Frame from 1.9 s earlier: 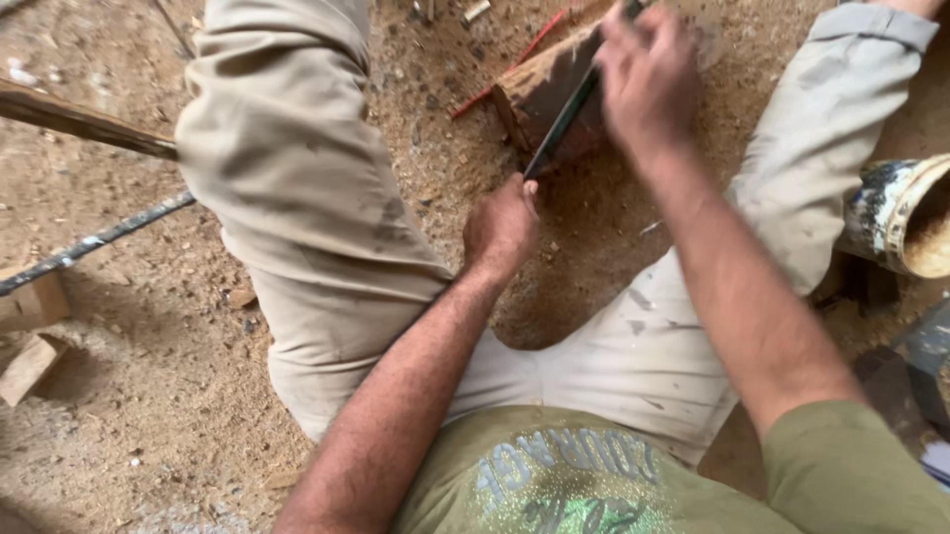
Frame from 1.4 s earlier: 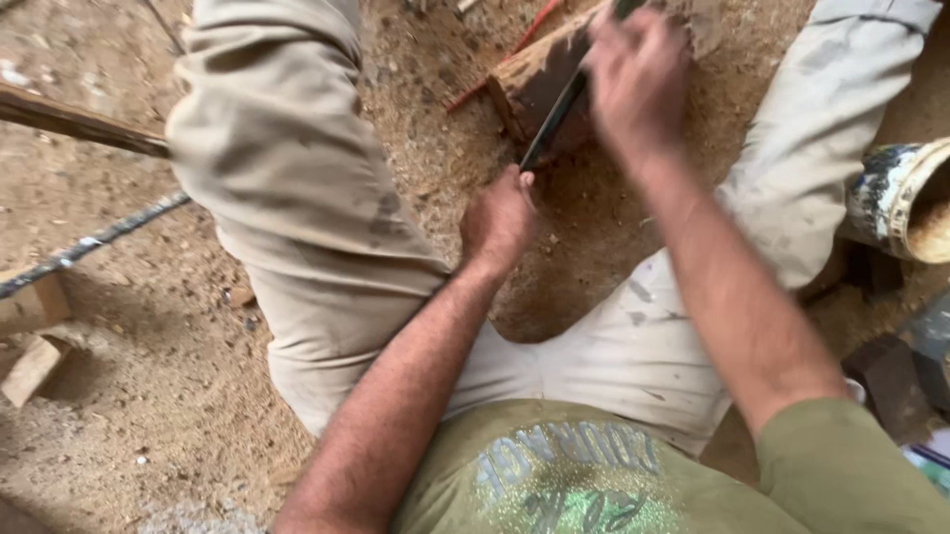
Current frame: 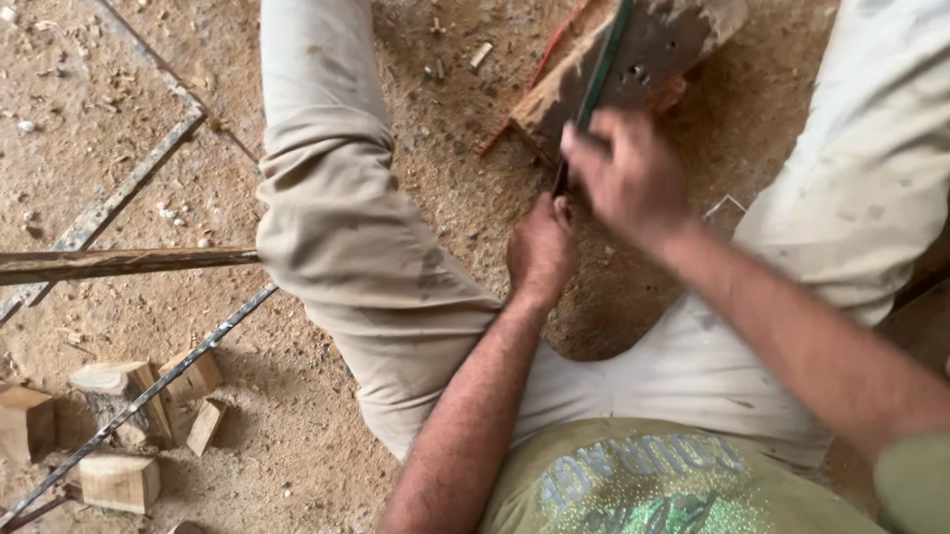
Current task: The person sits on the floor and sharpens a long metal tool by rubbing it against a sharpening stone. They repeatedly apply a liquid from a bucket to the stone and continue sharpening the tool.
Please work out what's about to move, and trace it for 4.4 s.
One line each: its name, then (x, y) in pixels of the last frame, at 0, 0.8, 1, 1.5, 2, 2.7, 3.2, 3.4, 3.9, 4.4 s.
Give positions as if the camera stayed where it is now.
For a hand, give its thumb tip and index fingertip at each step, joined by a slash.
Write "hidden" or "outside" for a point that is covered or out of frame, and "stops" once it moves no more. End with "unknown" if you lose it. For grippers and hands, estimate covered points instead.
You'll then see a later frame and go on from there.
long dark green metal blade: (586, 111) (575, 123) (587, 114) (582, 120) (576, 125) (567, 134) (565, 129) (575, 127) (566, 128) (560, 124)
dark flat sharpening stone: (591, 142) (590, 156) (590, 159) (576, 159) (573, 172) (609, 35) (612, 33) (619, 54) hidden hidden
left hand: (558, 203)/(559, 213) (556, 198)/(553, 207) (559, 199)/(555, 212) (558, 201)/(557, 209) (549, 212)/(552, 223) (546, 211)/(545, 224) (545, 212)/(550, 224) (550, 210)/(553, 223) (546, 208)/(545, 215) (543, 204)/(540, 206)
right hand: (576, 145)/(572, 128) (600, 38)/(602, 34) (571, 141)/(568, 122) (563, 154)/(561, 139) (565, 154)/(560, 142) (580, 63)/(580, 40) (581, 56)/(583, 48) (580, 81)/(580, 65) (582, 44)/(588, 31) (577, 35)/(579, 19)

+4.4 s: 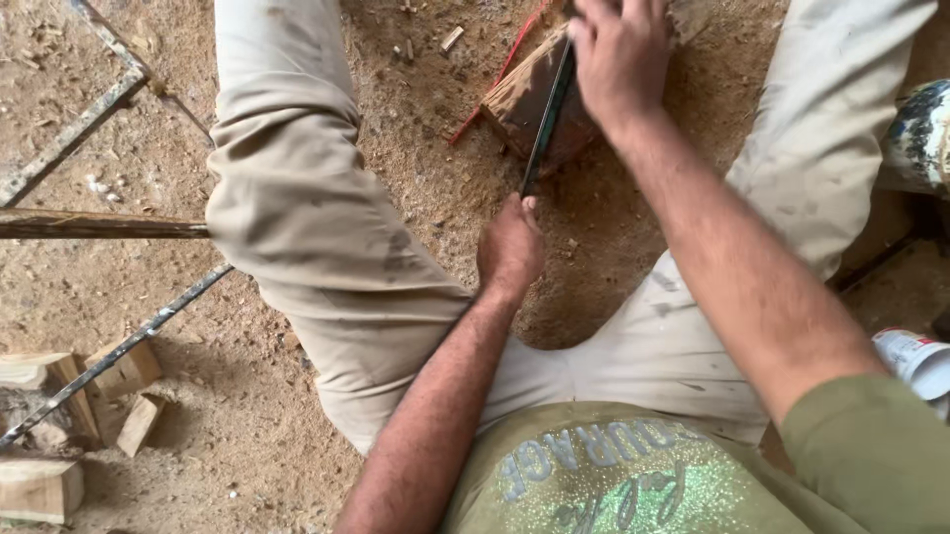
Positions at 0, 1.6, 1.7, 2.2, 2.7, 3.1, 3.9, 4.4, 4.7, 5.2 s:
dark flat sharpening stone: hidden hidden (596, 38) (592, 40) (589, 41) (586, 43) (582, 152) (564, 157) (579, 119) (609, 40)
left hand: (528, 197)/(523, 199) (534, 200)/(533, 208) (531, 197)/(528, 200) (532, 197)/(526, 202) (532, 198)/(528, 205) (536, 195)/(532, 201) (547, 204)/(541, 207) (544, 192)/(548, 200) (539, 191)/(541, 198) (536, 190)/(531, 198)

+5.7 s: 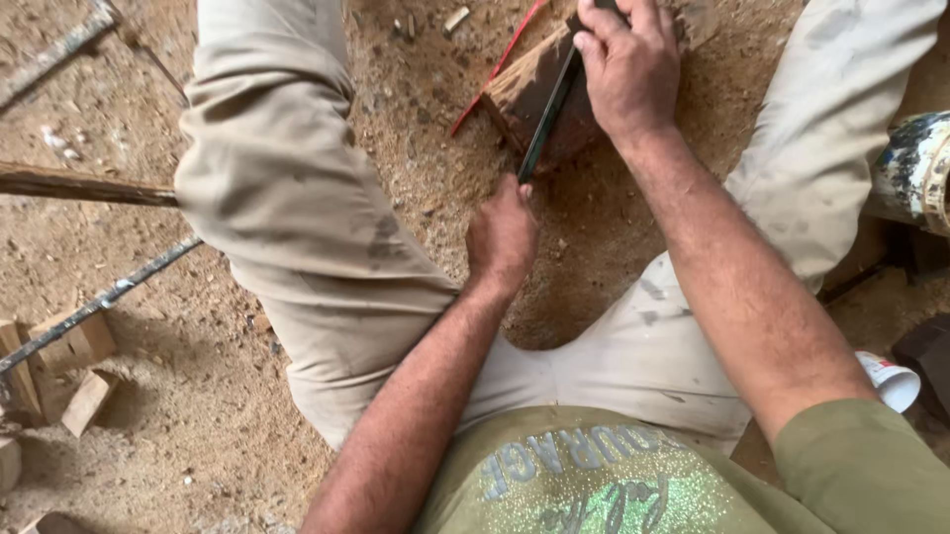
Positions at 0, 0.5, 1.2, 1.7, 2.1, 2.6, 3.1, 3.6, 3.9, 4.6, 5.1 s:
long dark green metal blade: (554, 107) (547, 100) (544, 101) (547, 99) (546, 104) (543, 104) (545, 107) (542, 102) (539, 103) (535, 102) (533, 97)
dark flat sharpening stone: (600, 16) (593, 3) (547, 127) (558, 109) (539, 138) (543, 130) (548, 132) (548, 127) (570, 70) stops
right hand: (574, 35)/(578, 17) (566, 39)/(569, 17) (542, 115)/(534, 99) (544, 114)/(534, 102) (533, 124)/(532, 111) (536, 123)/(528, 106) (531, 124)/(523, 108) (534, 127)/(530, 118) (553, 81)/(547, 66) (543, 97)/(540, 79) (547, 89)/(546, 81)

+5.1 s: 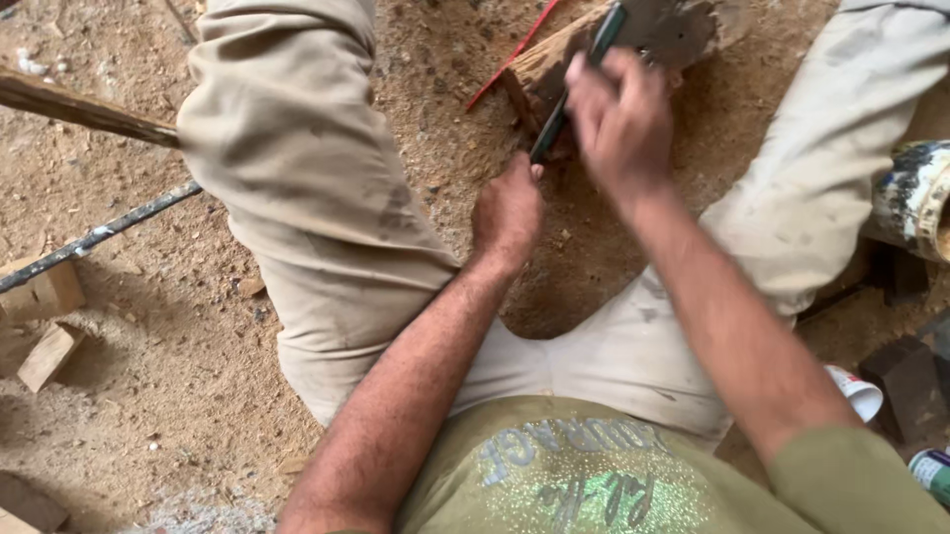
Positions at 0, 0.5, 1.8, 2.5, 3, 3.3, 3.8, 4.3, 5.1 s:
dark flat sharpening stone: (601, 73) (612, 59) (572, 130) (634, 26) (622, 26) (567, 130) (553, 126) (561, 127) (627, 5)
right hand: (583, 90)/(581, 83) (588, 84)/(584, 61) (563, 136)/(562, 120) (603, 61)/(604, 34) (592, 61)/(594, 42) (557, 132)/(555, 119) (546, 126)/(537, 114) (552, 122)/(548, 110) (592, 37)/(601, 14)

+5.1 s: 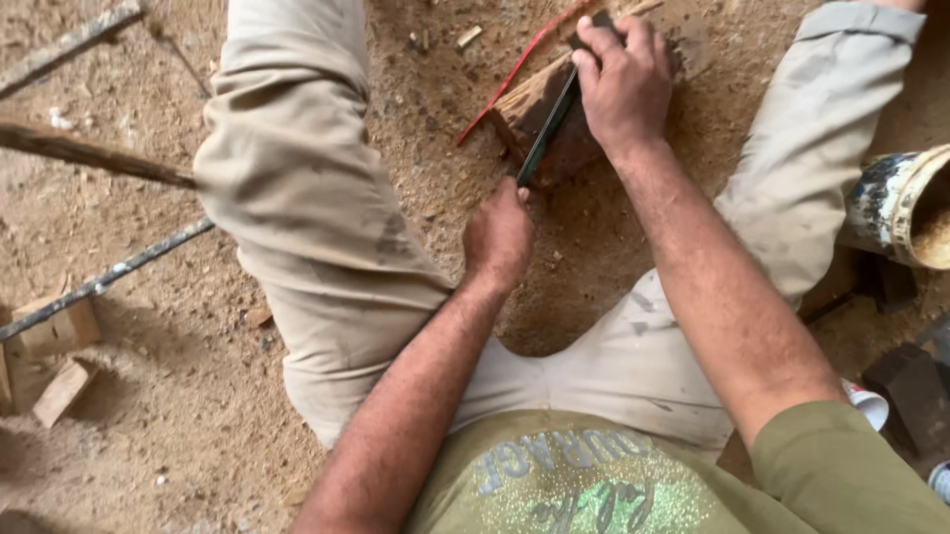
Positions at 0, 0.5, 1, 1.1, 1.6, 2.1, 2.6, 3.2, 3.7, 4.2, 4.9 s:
dark flat sharpening stone: (603, 30) (602, 36) (607, 23) (586, 78) (589, 87) (595, 79) (592, 81) (555, 143) (554, 137) (555, 127) (587, 73)
right hand: (571, 59)/(578, 38) (574, 62)/(578, 48) (579, 57)/(584, 35) (561, 97)/(565, 82) (568, 98)/(568, 89) (579, 86)/(584, 71) (571, 91)/(572, 80) (543, 146)/(541, 134) (544, 139)/(546, 132) (547, 123)/(544, 110) (561, 95)/(562, 76)

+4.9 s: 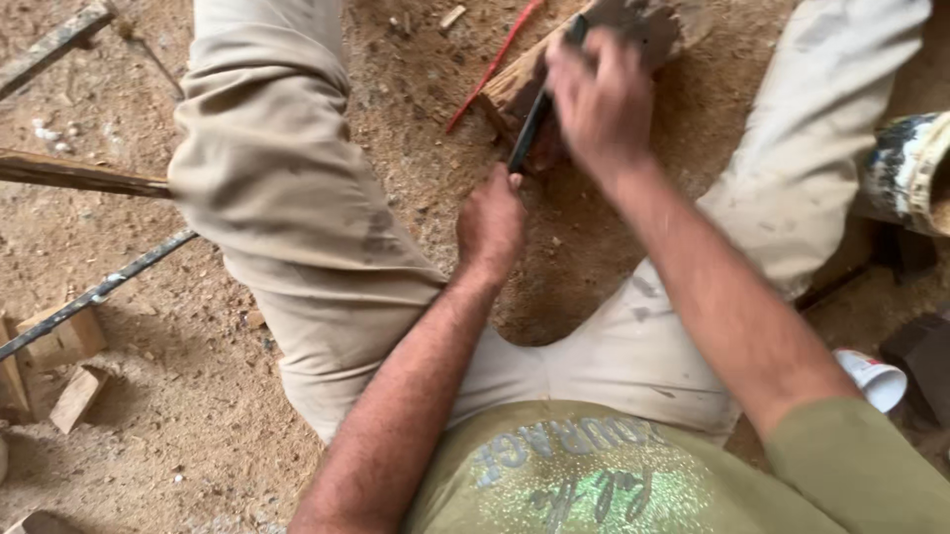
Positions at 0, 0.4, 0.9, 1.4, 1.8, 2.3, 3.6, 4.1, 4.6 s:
long dark green metal blade: (537, 113) (547, 104) (550, 98) (541, 98) (596, 83) (633, 195) (537, 151) (550, 144) (559, 134)
dark flat sharpening stone: (580, 52) (547, 131) (549, 138) (618, 58) (638, 86) (638, 86) hidden hidden hidden
left hand: (514, 176)/(510, 181) (513, 179)/(510, 178) (511, 174)/(510, 174) (519, 173)/(520, 181) (564, 186)/(559, 153) (549, 221)/(525, 185) (523, 222)/(529, 232) (536, 216)/(551, 229) (540, 205)/(557, 226)
right hand: (554, 77)/(554, 56) (534, 127)/(534, 111) (531, 146)/(529, 123) (599, 64)/(618, 28) (576, 143)/(562, 136) (584, 206)/(569, 193) outside unknown

